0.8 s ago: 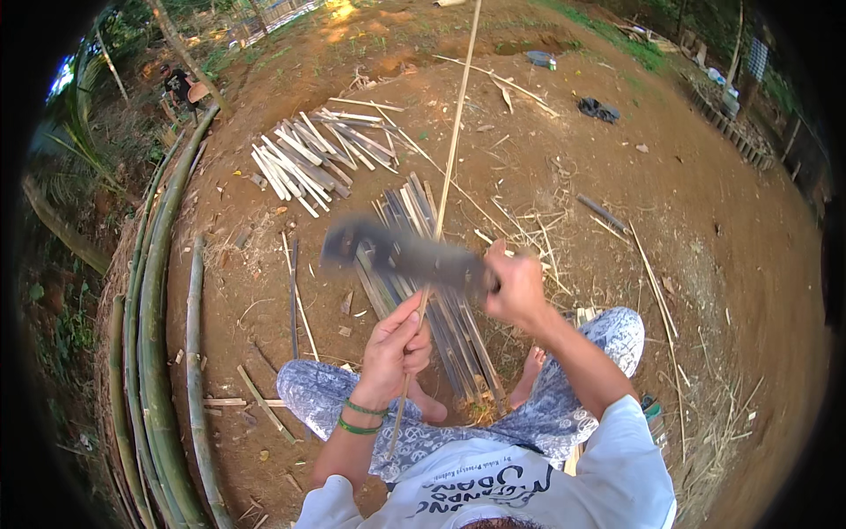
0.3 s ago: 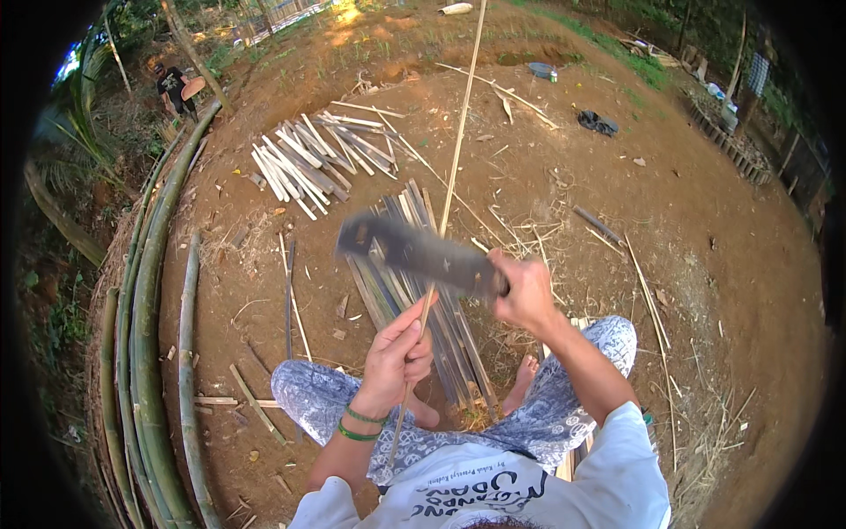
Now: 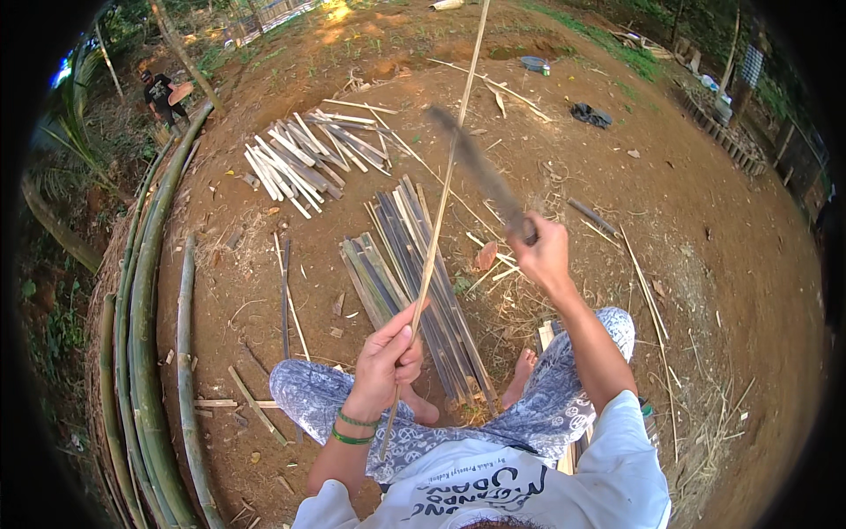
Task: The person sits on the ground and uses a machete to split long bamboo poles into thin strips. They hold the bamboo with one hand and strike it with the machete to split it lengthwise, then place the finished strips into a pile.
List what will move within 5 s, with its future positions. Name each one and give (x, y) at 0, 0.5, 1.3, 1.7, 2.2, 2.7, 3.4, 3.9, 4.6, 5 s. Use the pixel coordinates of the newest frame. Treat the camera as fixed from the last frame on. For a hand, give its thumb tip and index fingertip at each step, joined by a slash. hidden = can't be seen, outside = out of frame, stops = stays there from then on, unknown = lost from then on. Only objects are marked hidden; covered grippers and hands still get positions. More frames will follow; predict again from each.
machete with a broad perforated blade: (489, 181) (515, 196) (435, 290) (440, 254) (441, 296) (439, 300) (487, 203) (489, 222) (442, 317) (445, 284)
long thin bamboo strip: (438, 227) (429, 207) (456, 206) (455, 208) (456, 210) (448, 215) (469, 243) (459, 249) (467, 222) (458, 217)
left hand: (406, 327)/(424, 303) (417, 281)/(426, 258) (443, 280)/(457, 270) (435, 296)/(446, 276) (432, 309)/(438, 322) (425, 316)/(438, 294) (428, 361)/(443, 337) (416, 364)/(432, 342) (442, 319)/(453, 317) (442, 307)/(447, 313)
right hand: (509, 236)/(519, 232) (504, 230)/(514, 240) (476, 288)/(487, 279) (487, 272)/(494, 262) (485, 282)/(490, 248) (480, 282)/(496, 273) (530, 236)/(536, 222) (533, 231)/(539, 217) (479, 317)/(497, 307) (485, 286)/(502, 275)

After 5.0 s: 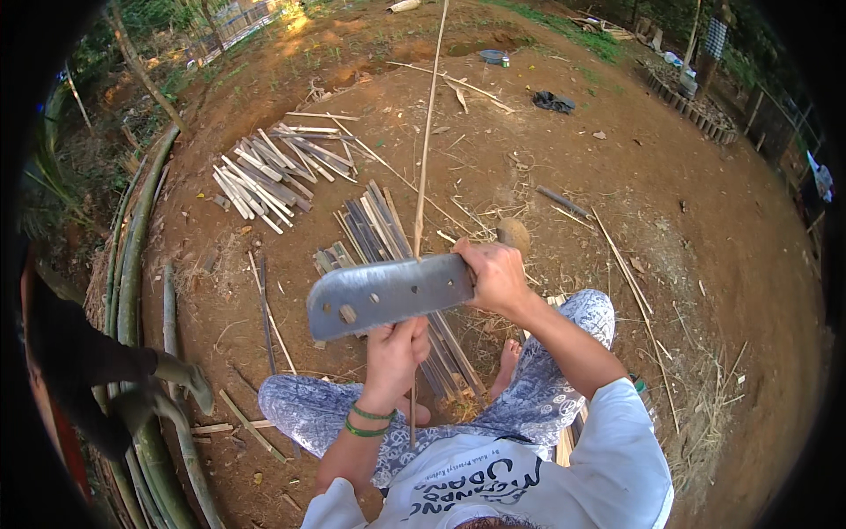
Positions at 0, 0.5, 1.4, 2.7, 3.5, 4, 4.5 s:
machete with a broad perforated blade: (415, 286) (415, 247) (412, 234) (420, 255) (412, 295) (496, 139) (413, 290)
long thin bamboo strip: (419, 218) (420, 210) (436, 201) (424, 210) (427, 209) (423, 250) (420, 226)
left hand: (413, 309)/(418, 314) (421, 285)/(422, 290) (427, 292)/(440, 271) (416, 312)/(424, 286) (420, 324)/(420, 299) (397, 383)/(405, 357) (390, 366)/(403, 343)
right hand: (455, 283)/(470, 271) (461, 264)/(473, 254) (472, 251)/(477, 239) (467, 253)/(475, 237) (458, 280)/(468, 266) (526, 193)/(523, 182) (458, 281)/(467, 264)

